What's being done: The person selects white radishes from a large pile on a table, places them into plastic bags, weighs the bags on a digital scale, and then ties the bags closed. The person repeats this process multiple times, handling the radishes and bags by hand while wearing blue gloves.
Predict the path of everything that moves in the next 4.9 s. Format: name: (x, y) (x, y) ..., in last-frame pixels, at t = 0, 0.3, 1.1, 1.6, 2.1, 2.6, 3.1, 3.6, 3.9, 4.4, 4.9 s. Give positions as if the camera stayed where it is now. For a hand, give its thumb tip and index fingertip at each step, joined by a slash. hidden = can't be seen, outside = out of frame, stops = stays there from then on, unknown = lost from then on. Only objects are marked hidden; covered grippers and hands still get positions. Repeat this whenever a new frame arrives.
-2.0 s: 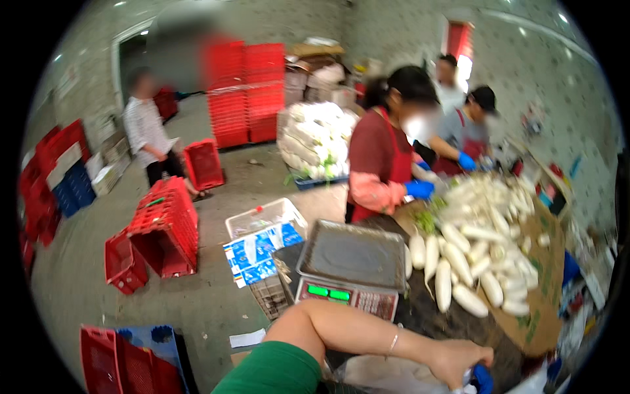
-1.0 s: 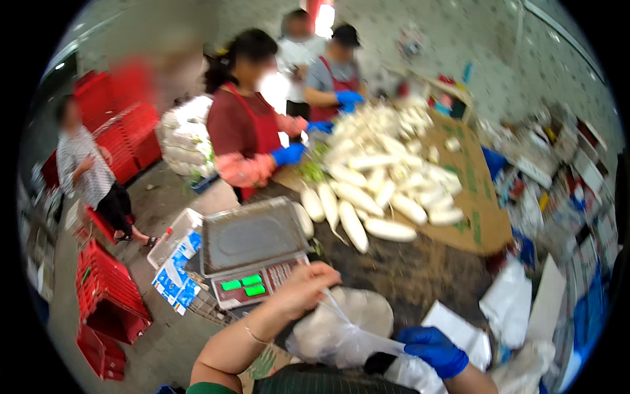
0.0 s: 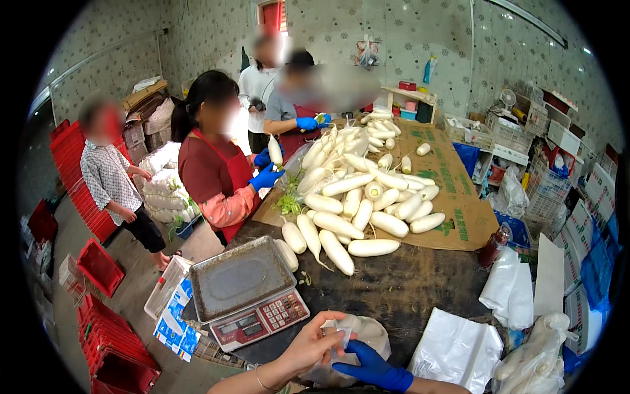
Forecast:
filled plastic bag of radishes: (346, 350) (340, 350) (342, 347) (379, 367) (541, 313) (537, 299) stops
clear plastic bag: hidden hidden hidden hidden hidden hidden (457, 356) (444, 356) (389, 338) (346, 353) (343, 352)
left hand: (345, 334)/(344, 318) (324, 331)/(323, 315) (287, 292)/(287, 295) (360, 315)/(358, 313) (361, 329)/(365, 322) (417, 344)/(416, 343) (399, 347)/(399, 347) (435, 340)/(435, 343) (354, 309)/(359, 312) (320, 344)/(314, 351) (309, 334)/(313, 325)
right hand: (340, 363)/(336, 349) (368, 333)/(357, 330) (370, 351)/(374, 349) (342, 351)/(348, 344) (569, 295)/(565, 297) (569, 281)/(562, 286) (437, 361)/(440, 356) (460, 361)/(467, 352) (451, 354)/(443, 355) (374, 341)/(371, 338) (407, 328)/(407, 317)

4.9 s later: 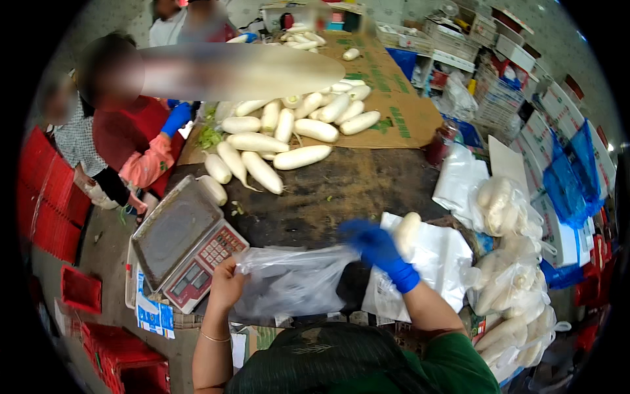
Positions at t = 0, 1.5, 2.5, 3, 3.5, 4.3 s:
clear plastic bag: (293, 281) hidden (298, 257) (284, 249) (278, 256) (281, 257)
white radish with thin root: (406, 234) hidden (306, 270) hidden hidden hidden
white radish: (302, 157) (302, 157) (308, 161) (276, 253) hidden hidden
white radish: (258, 143) (258, 143) (258, 143) (258, 143) (266, 140) (283, 258)
left hand: (249, 268)/(251, 256) (304, 219)/(311, 217) (241, 256)/(252, 252) (219, 230)/(240, 218) (225, 252)/(237, 244) (229, 259)/(238, 253)
right hand: (355, 242)/(353, 230) (335, 263)/(340, 252) (314, 167)/(313, 151) (288, 269)/(280, 245) (263, 157)/(279, 139) (315, 179)/(324, 149)

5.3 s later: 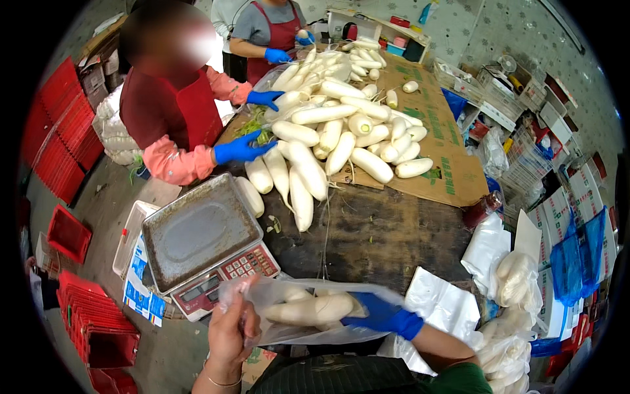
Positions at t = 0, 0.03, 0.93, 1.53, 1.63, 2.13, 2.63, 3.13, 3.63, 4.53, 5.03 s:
clear plastic bag: (310, 311) (309, 312) (313, 302) (313, 311) (310, 313) (324, 313) (198, 257) (185, 241) (184, 244) (183, 237) (183, 237)
white radish: (301, 199) (301, 199) (317, 266) (309, 285) (302, 289) hidden hidden hidden hidden hidden hidden
white radish: (309, 169) (309, 169) (309, 169) (367, 195) (363, 203) (300, 310) hidden hidden hidden hidden hidden
left hand: (235, 296)/(253, 282) (241, 300)/(258, 287) (247, 285)/(261, 265) (267, 309)/(271, 285) (262, 311)/(266, 287) (271, 319)/(282, 299) (44, 260)/(64, 228) (111, 273)/(114, 255) (123, 256)/(130, 254) (107, 287)/(100, 280) (147, 311)/(147, 307)
right hand: (347, 323)/(344, 300) (357, 319)/(356, 301) (325, 305)/(314, 279) (368, 198)/(374, 198) (377, 212)/(368, 215) (369, 293)/(369, 282) (271, 171)/(274, 133) (244, 229)/(229, 190) (227, 234)/(216, 216) (334, 225)/(332, 218) (400, 184)/(404, 180)

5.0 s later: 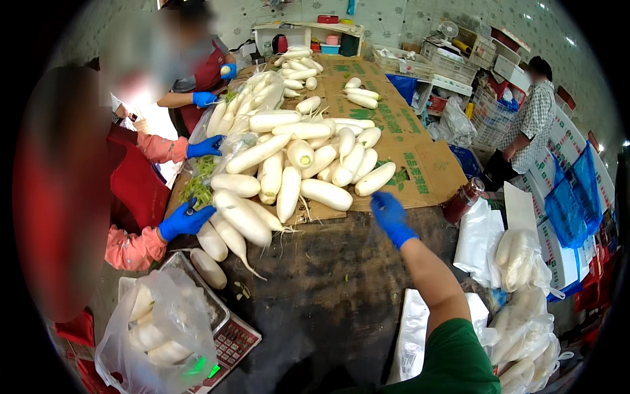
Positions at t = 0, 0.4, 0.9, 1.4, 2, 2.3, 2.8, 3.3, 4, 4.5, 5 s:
clear plastic bag: (159, 333) (159, 333) (159, 333) (159, 333) (159, 333) (159, 333) (135, 350) (136, 367) outside outside outside
long white radish: (346, 144) (347, 143) (371, 153) (362, 331) (291, 369) (163, 370) (137, 345) (131, 359) hidden hidden hidden
left hand: outside (183, 389)/(186, 389) (213, 362)/(215, 359) (327, 356)/(301, 320) (274, 393)/(270, 384) (108, 386)/(92, 383) (97, 367)/(97, 361) (97, 349)/(71, 341) unknown
right hand: (370, 205)/(373, 198) (332, 166)/(351, 142) (412, 169)/(405, 164) (380, 298)/(362, 299) (287, 373)/(275, 352) (176, 390)/(141, 339) (144, 323)/(127, 296) (137, 351)/(109, 317) (145, 324)/(111, 265) outside outside

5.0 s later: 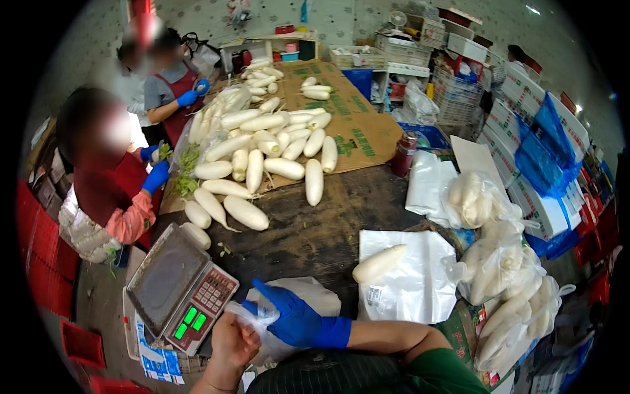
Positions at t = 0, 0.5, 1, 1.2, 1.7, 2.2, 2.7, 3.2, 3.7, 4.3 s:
clear plastic bag: (290, 313) (278, 320) (282, 315) (288, 311) (388, 274) (480, 222) stops
white radish: (380, 263) (380, 263) (380, 263) (380, 263) (380, 263) (380, 263) (349, 250) (343, 253) stops
left hand: (237, 313)/(247, 320) (206, 303)/(212, 311) (228, 293)/(237, 289) (224, 301)/(233, 299) (263, 281)/(261, 269) (317, 301)/(314, 293) (345, 271)/(339, 251) (384, 266)/(381, 267) (393, 278)/(396, 283) (388, 271)/(385, 277)
right hand: (262, 322)/(246, 301) (334, 306)/(329, 306) (273, 346)/(286, 355) (299, 326)/(305, 328) (454, 174)/(442, 187) (462, 244)/(470, 237) (427, 264)/(417, 263) (401, 278)/(400, 275) (413, 275)/(411, 270) (408, 283)/(407, 276)

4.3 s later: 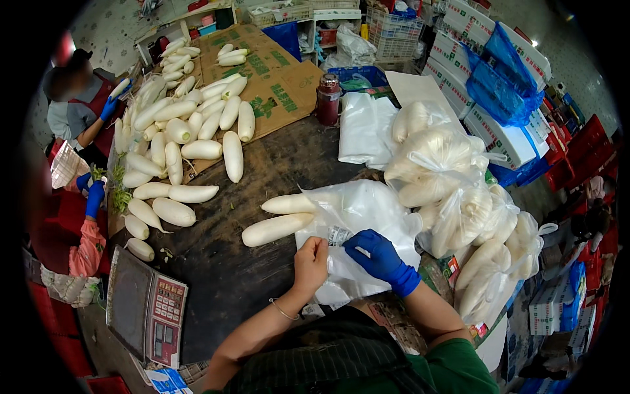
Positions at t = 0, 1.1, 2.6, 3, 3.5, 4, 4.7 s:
clear plastic bag: (354, 231) (357, 225) (342, 239) (283, 271) (226, 291) (201, 300) (197, 301)
left hand: (327, 241)/(327, 247) (323, 235)/(336, 240) (298, 256)/(299, 259) (196, 274)/(206, 279) (183, 331)/(184, 335) (176, 359)/(170, 361) (159, 332)/(162, 321)
right hand: (353, 251)/(349, 244) (364, 241)/(357, 233) (371, 236)/(378, 222) (378, 223)/(379, 219) (234, 276)/(234, 277) (220, 238)/(209, 241) (285, 231)/(269, 209)

